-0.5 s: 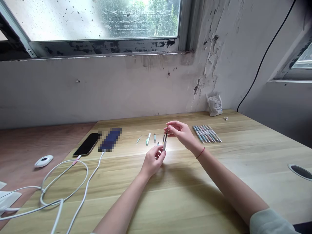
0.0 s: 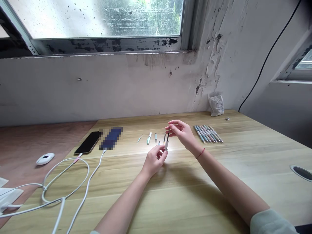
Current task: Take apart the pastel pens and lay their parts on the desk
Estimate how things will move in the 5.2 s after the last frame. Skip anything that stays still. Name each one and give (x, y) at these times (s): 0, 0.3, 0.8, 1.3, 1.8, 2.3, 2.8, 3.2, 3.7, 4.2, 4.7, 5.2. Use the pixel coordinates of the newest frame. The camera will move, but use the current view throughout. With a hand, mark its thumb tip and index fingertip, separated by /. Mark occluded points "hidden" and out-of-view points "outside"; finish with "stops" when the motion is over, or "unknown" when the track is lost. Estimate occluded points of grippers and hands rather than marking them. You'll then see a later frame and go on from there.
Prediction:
blue and white pen barrel: (166, 146) (165, 144) (150, 138) (154, 140) (161, 151) (165, 151) (166, 152) (169, 151) stops
blue pen grip section: (159, 143) (159, 143) (158, 151) (166, 153) (190, 135) (193, 137) (184, 145) (181, 149) (183, 146) (181, 148) (181, 150) (180, 150)
left hand: (167, 152)/(167, 149) (165, 150)/(166, 147) (151, 142)/(152, 139) (155, 144)/(155, 141) (165, 151)/(167, 148) (167, 153)/(170, 150) (168, 154)/(171, 150) (167, 154)/(171, 149) stops
right hand: (170, 125)/(169, 125) (166, 130)/(166, 123) (158, 154)/(156, 152) (163, 157)/(164, 158) (196, 137)/(194, 135) (197, 138)/(193, 136) (186, 148)/(183, 145) (185, 148)/(186, 154) (186, 150)/(184, 147) (185, 151)/(184, 150) (185, 149)/(187, 156) (183, 150)/(188, 158)

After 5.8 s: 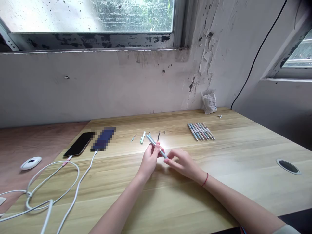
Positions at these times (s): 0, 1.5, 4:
blue and white pen barrel: (154, 143) (178, 152) (210, 128)
blue pen grip section: (164, 155) (177, 173) hidden
left hand: (160, 145)/(162, 145) (180, 163)/(182, 170) unknown
right hand: (168, 157)/(169, 157) (178, 145)/(177, 140) (216, 134)/(215, 135)

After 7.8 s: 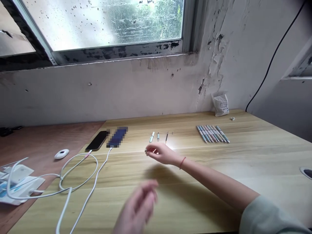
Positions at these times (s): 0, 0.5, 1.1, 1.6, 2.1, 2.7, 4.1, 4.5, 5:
green and white pen barrel: (152, 137) (152, 137) (152, 137) (152, 137) (152, 137) (152, 136) (164, 145) (153, 140) (156, 142)
thin green pen clicker: (146, 151) (167, 149) (168, 151) (168, 153) (167, 156) hidden hidden hidden hidden
black ink refill: (167, 137) (167, 137) (167, 137) (167, 137) (167, 137) (167, 137) (167, 137) (167, 137) (174, 152)
left hand: (147, 182)/(150, 172) (168, 150)/(167, 151) (166, 152)/(168, 151) (168, 154)/(169, 152) (168, 153)/(165, 149) (153, 136)/(151, 136) (167, 146)/(169, 145) (155, 140)/(156, 138) (159, 142)/(161, 142)
right hand: (148, 154)/(146, 156) (169, 149)/(167, 147) (171, 151)/(170, 151) (171, 154)/(168, 151) (173, 157)/(164, 151) (173, 153)/(170, 151) (180, 144)/(176, 139) (164, 149)/(163, 143) (185, 156)/(181, 158)

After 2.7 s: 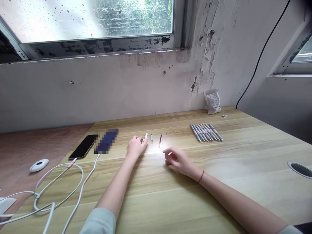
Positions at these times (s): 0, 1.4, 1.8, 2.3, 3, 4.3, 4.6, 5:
green and white pen barrel: (145, 138) (158, 149) (145, 144) (149, 146) (161, 156) (145, 149) (146, 149) (153, 152)
black ink refill: (160, 140) (160, 140) (160, 140) (168, 156) (164, 138) (141, 136) (144, 136) (154, 139)
left hand: (146, 139)/(144, 139) (160, 151)/(163, 148) (147, 144)/(148, 142) (151, 146)/(154, 146) (164, 159)/(166, 153) (146, 148)/(146, 142) (147, 149)/(148, 143) (154, 152)/(156, 146)
right hand: (167, 157)/(164, 155) (174, 147)/(170, 142) (158, 152)/(157, 146) (180, 159)/(176, 161) (165, 142)/(163, 141) (164, 132)/(164, 131) (168, 134)/(167, 138) (160, 126)/(160, 127)

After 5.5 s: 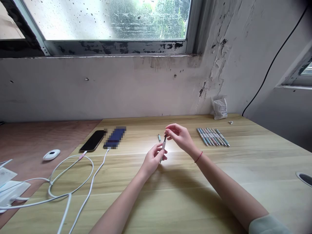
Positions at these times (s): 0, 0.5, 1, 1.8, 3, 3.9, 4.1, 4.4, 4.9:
green and white pen barrel: (162, 151) (152, 145) (163, 151) (169, 157) (169, 153) stops
green pen grip section: (159, 138) (159, 137) (187, 129) (193, 139) (181, 152) stops
black ink refill: (165, 139) (153, 134) (169, 141) (178, 149) hidden hidden hidden hidden hidden
left hand: (165, 150)/(165, 144) (153, 145)/(153, 140) (164, 153)/(166, 148) (171, 159)/(175, 155) (166, 156)/(170, 153) (166, 155)/(169, 153) (166, 155)/(170, 153) stops
right hand: (167, 131)/(166, 128) (159, 138)/(161, 141) (185, 131)/(185, 132) (192, 140)/(191, 140) (183, 154)/(181, 152) (185, 156)/(183, 154) (185, 155)/(184, 157) stops

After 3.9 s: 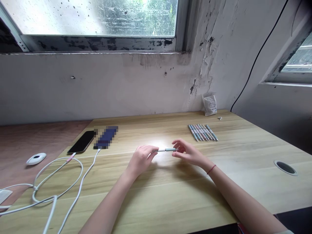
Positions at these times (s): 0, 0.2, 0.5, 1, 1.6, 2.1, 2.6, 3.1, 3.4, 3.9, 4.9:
green and white pen barrel: (159, 150) (160, 150) (160, 150) (160, 152) (156, 140) (165, 150) (171, 151) stops
green pen grip section: (170, 150) (170, 150) (171, 149) (170, 151) (169, 145) (166, 170) (166, 170) (167, 171) (168, 170) stops
left hand: (156, 153)/(160, 151) (156, 153)/(160, 151) (157, 154)/(160, 151) (158, 155)/(161, 152) (156, 144)/(148, 137) (167, 152)/(165, 142) (173, 155)/(174, 149) (172, 154)/(174, 150) (173, 154)/(174, 149) (174, 158)/(174, 153) (174, 159)/(174, 155)
right hand: (174, 153)/(172, 151) (174, 152)/(174, 153) (174, 152)/(174, 153) (174, 152)/(174, 154) (174, 146)/(173, 151) (171, 148)/(170, 140) (174, 147)/(173, 143) (173, 146)/(172, 142) (174, 145)/(173, 140) stops

